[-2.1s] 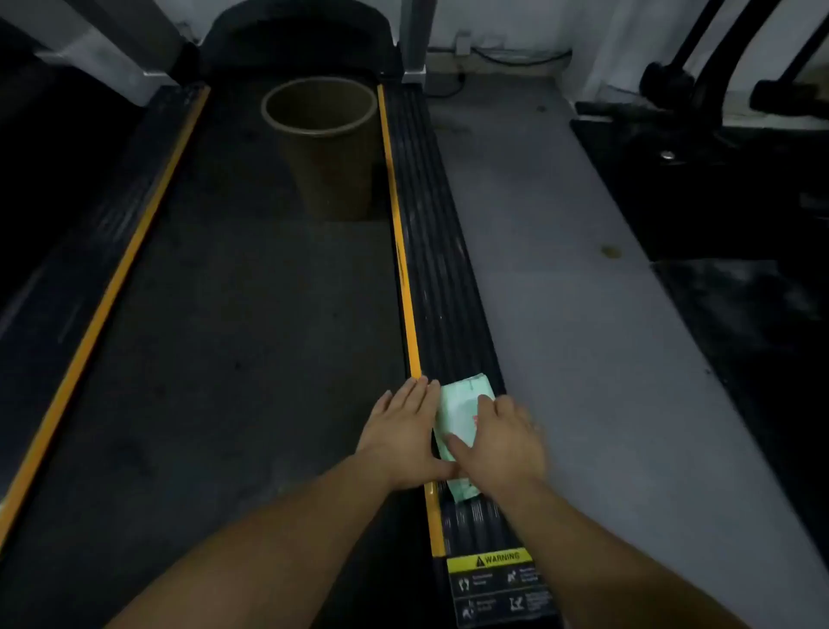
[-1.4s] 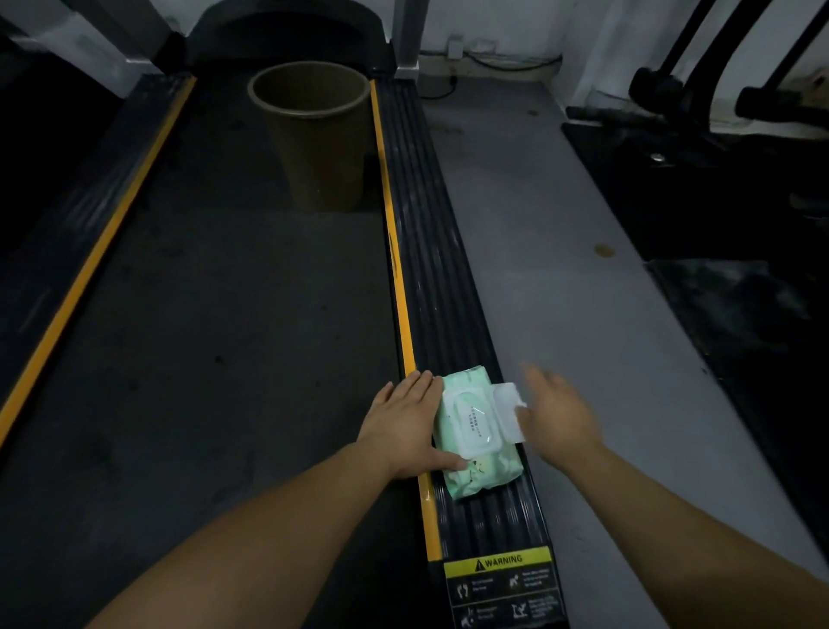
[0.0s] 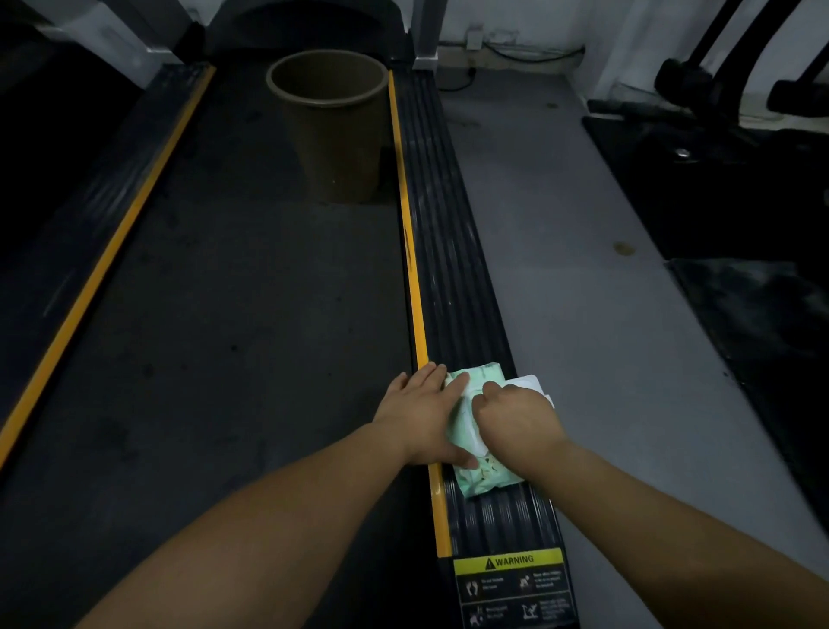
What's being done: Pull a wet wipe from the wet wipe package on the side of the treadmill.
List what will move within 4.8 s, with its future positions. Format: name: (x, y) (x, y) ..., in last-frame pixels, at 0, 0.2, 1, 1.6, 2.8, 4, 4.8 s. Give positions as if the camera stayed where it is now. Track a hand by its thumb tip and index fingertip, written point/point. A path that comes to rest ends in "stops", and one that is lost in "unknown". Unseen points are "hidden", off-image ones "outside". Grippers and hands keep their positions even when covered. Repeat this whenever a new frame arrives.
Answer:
white wet wipe: hidden hidden (491, 380) (514, 327) (471, 345) (444, 348) (436, 346)
left hand: (475, 460)/(464, 368) (475, 460)/(464, 368) (475, 461)/(462, 370) (483, 436)/(465, 365) (442, 313)/(429, 337) (429, 320)/(438, 325) (419, 320)/(429, 323)
right hand: (505, 438)/(497, 425) (493, 409)/(499, 410) (501, 354)/(493, 362) (554, 274)/(546, 290) (505, 326)/(516, 348) (488, 427)/(486, 413) (495, 404)/(498, 376)

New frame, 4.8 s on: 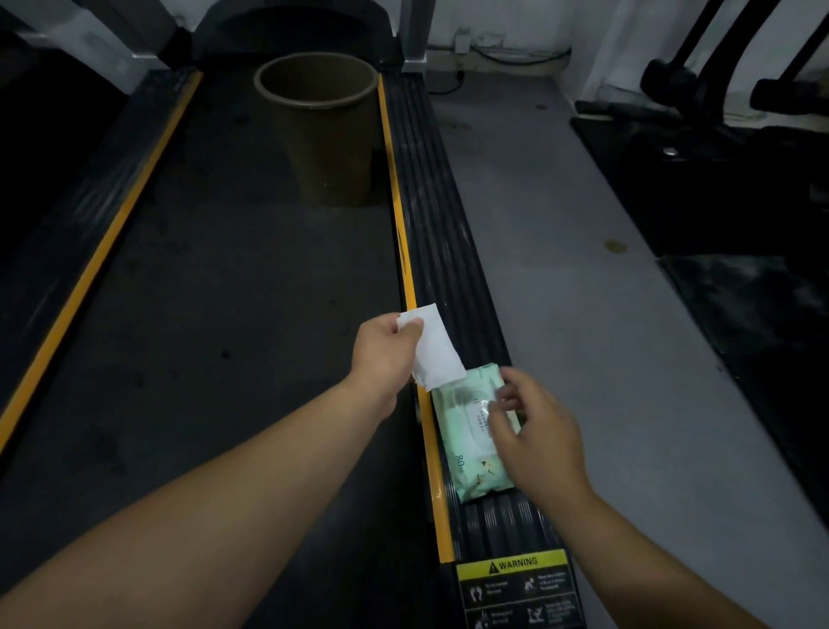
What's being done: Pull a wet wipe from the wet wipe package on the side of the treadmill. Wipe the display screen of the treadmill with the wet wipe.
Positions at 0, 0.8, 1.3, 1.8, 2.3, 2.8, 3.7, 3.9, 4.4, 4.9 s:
green wet wipe package with flip lid: (475, 432) (477, 412) (477, 412) (477, 412) hidden hidden hidden hidden hidden hidden
white wet wipe: (433, 346) (453, 347) (408, 248) hidden hidden hidden hidden outside outside outside
left hand: (416, 321)/(425, 323) (441, 326)/(449, 328) (394, 203)/(402, 222) unknown
right hand: (494, 404)/(496, 376) (451, 342)/(448, 338) (415, 243)/(410, 240) unknown

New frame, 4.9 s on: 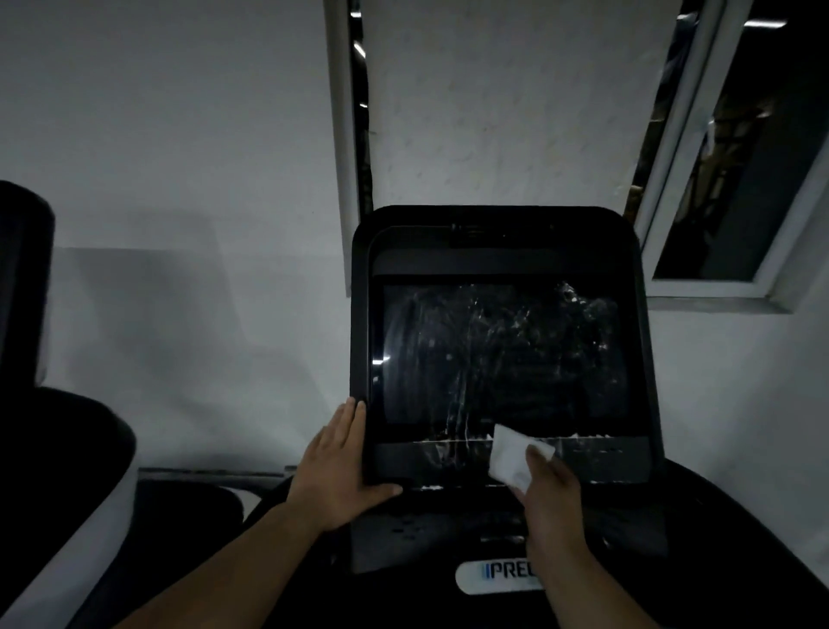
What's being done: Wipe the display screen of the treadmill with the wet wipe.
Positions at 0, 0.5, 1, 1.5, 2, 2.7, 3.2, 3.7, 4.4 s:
white wet wipe: (517, 459) (411, 399) (445, 401) (442, 407) (452, 404) (402, 362) (405, 338) (438, 307) (454, 317)
left hand: (403, 483)/(354, 394) (377, 485)/(361, 394) (374, 485)/(362, 392) (374, 484)/(362, 392) (375, 483)/(363, 393) (373, 485)/(362, 395) (376, 412)/(375, 323) (373, 408)/(372, 322) (369, 411)/(392, 324)
right hand: (530, 449)/(520, 446) (399, 432)/(403, 398) (444, 431)/(435, 402) (443, 431)/(432, 408) (455, 429)/(442, 404) (402, 386)/(394, 361) (402, 365)/(396, 336) (431, 335)/(428, 308) (444, 346)/(443, 316)

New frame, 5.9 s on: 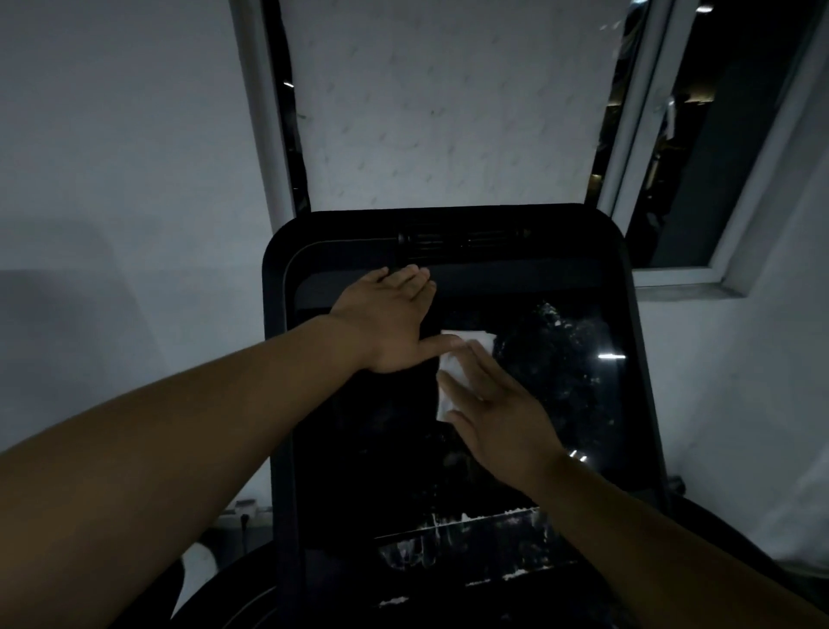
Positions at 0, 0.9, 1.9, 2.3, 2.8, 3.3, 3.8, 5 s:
white wet wipe: (464, 372) (486, 355) (518, 336) (580, 341) (602, 331) (604, 352) (544, 400) (489, 424)
left hand: (460, 338)/(434, 277) (416, 320)/(434, 274) (398, 316)/(436, 278) (396, 318)/(436, 279) (415, 316)/(456, 281) (415, 316)/(456, 281) (413, 317)/(454, 281) (421, 511)/(433, 437)
right hand: (454, 408)/(451, 372) (480, 393)/(467, 352) (518, 369)/(514, 326) (579, 376)/(572, 331) (601, 365)/(596, 322) (612, 382)/(596, 349) (541, 434)/(535, 388) (484, 461)/(478, 412)

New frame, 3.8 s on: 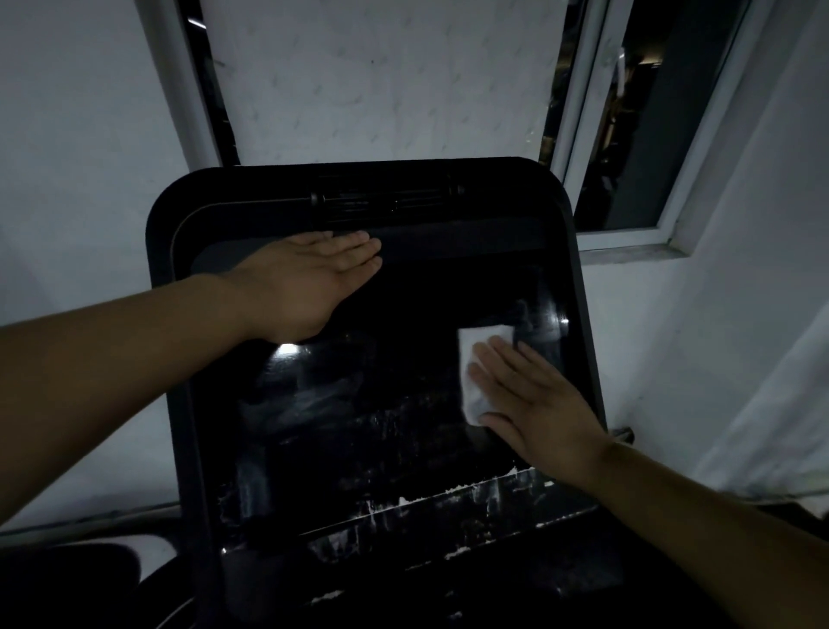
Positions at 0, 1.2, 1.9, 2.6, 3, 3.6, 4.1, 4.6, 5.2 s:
white wet wipe: (486, 371) (426, 401) (391, 420) (310, 460) (366, 433) (391, 445) (399, 451) (331, 517) (406, 541)
left hand: (336, 289)/(382, 246) (344, 505)/(358, 422) outside/(326, 604) outside/(329, 606) outside/(328, 605) outside/(334, 604) outside/(339, 571) outside/(313, 568) outside/(352, 533)
right hand: (482, 407)/(476, 359) (423, 440)/(414, 390) (394, 461)/(384, 410) (312, 502)/(301, 451) (364, 474)/(360, 425) (386, 489)/(386, 435) (391, 497)/(391, 441) (326, 578)/(318, 526) (400, 593)/(393, 533)

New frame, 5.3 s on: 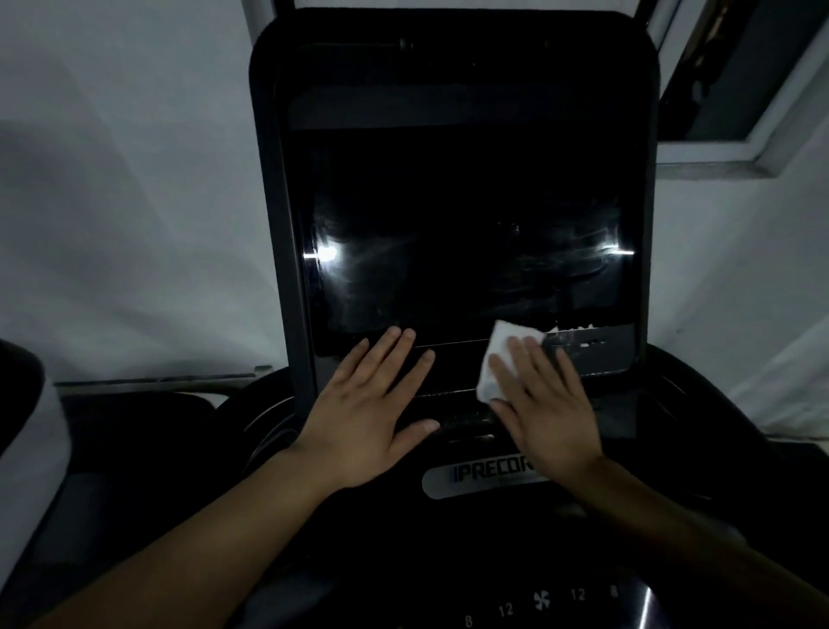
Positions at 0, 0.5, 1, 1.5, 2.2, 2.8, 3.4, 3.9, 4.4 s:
white wet wipe: (508, 361) (520, 353) (511, 335) (537, 304) (522, 328) (602, 349) (461, 389) (453, 392) (452, 396)
left hand: (432, 418)/(423, 351) (455, 361)/(447, 294) (459, 338)/(453, 277) (455, 333)/(452, 279) (457, 336)/(452, 280) (454, 335)/(449, 280) (454, 332)/(451, 280) (452, 330)/(453, 278) (447, 329)/(447, 284)
right hand: (497, 395)/(500, 352) (495, 388)/(512, 346) (494, 369)/(506, 326) (511, 341)/(521, 301) (495, 366)/(514, 324) (560, 362)/(604, 341) (413, 435)/(456, 391) (411, 443)/(451, 395) (434, 454)/(452, 403)

